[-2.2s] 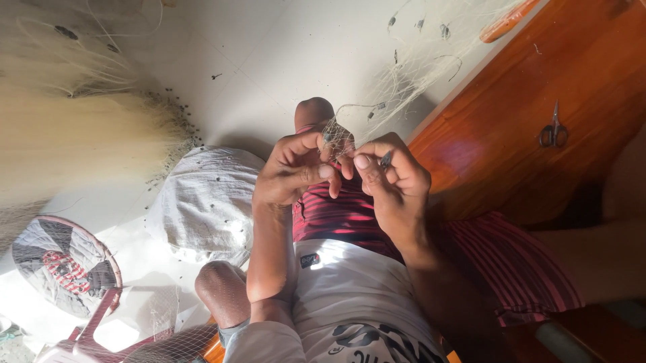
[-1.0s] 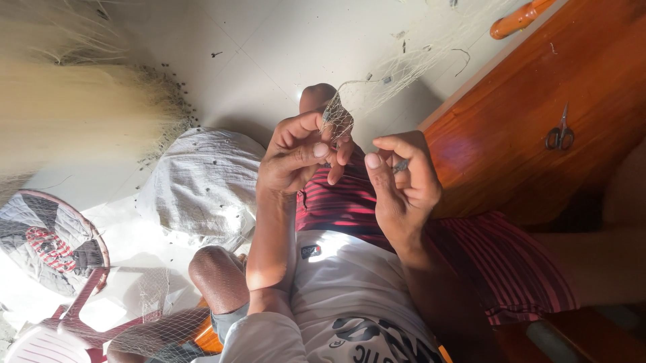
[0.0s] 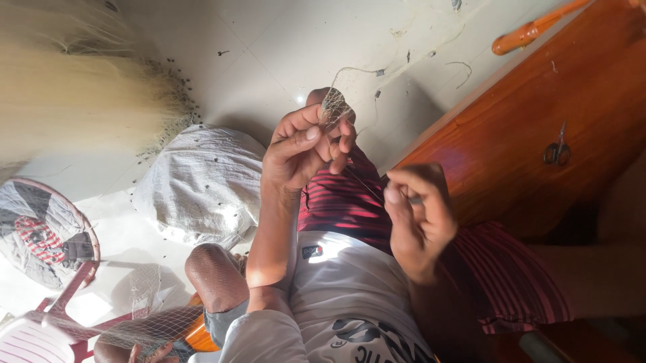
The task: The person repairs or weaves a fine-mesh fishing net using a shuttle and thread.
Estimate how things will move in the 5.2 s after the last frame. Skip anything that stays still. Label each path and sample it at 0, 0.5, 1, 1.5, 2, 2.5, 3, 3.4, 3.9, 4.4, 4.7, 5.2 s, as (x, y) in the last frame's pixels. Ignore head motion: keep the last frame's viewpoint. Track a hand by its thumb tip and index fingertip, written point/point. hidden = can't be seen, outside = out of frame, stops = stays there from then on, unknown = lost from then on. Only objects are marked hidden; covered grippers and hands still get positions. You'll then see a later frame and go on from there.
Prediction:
fine-mesh fishing net with small weights: (343, 104) (358, 119) (358, 122) (361, 113) (373, 121) (372, 119) (376, 120) (375, 121) (372, 119) (366, 110) (368, 112) (356, 103)
slim gray netting shuttle: (412, 173) (413, 176) (391, 146) (424, 208) (401, 137) (399, 147) (400, 146) (402, 143) (403, 138) (401, 141) (394, 137) (397, 137)
left hand: (316, 132)/(333, 120) (338, 145)/(342, 143) (337, 147)/(345, 146) (337, 135)/(347, 132) (350, 147)/(353, 153) (347, 143)/(353, 145) (356, 129)/(359, 137) (355, 134)/(352, 145) (351, 132)/(351, 141) (348, 126)/(350, 134) (352, 128)/(353, 130) (349, 119)/(348, 122)
right hand: (390, 188)/(385, 174) (402, 183)/(403, 156) (397, 145)/(378, 133) (426, 211)/(415, 200) (374, 139)/(373, 151) (365, 152)/(366, 143) (374, 146)/(374, 146) (375, 142)/(376, 141) (373, 137)/(373, 131) (370, 141)/(371, 131) (359, 136)/(362, 126) (366, 137)/(367, 129)

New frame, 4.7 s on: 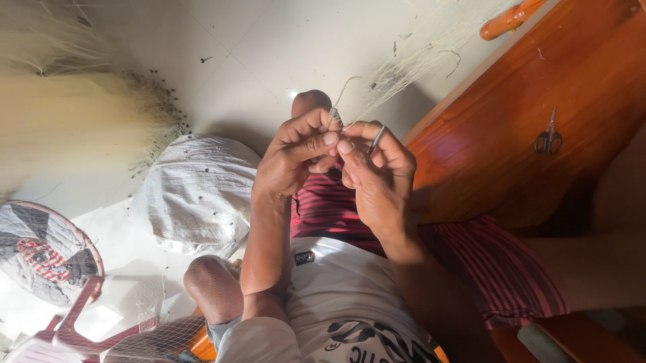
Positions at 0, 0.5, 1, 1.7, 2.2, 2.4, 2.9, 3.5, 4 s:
fine-mesh fishing net with small weights: (348, 116) (336, 107) (343, 111) (341, 118) (356, 107) (358, 105) (348, 101) (341, 103) (332, 107)
slim gray netting shuttle: (376, 140) (379, 140) (375, 135) (380, 189) (356, 163) (339, 133) (350, 152) hidden hidden
left hand: (334, 133)/(335, 135) (329, 124)/(329, 127) (330, 126)/(330, 126) (324, 125)/(323, 132) (341, 132)/(342, 135) (348, 130)/(348, 132) (345, 128)/(342, 128) (337, 128)/(335, 130) (316, 126)/(314, 126)
right hand: (340, 141)/(343, 131) (348, 142)/(349, 133) (345, 139)/(345, 132) (382, 174)/(372, 166) (378, 190)/(372, 180) (466, 161)/(470, 148) (528, 148)/(528, 148) (538, 147)/(547, 148) (546, 142)/(550, 144)

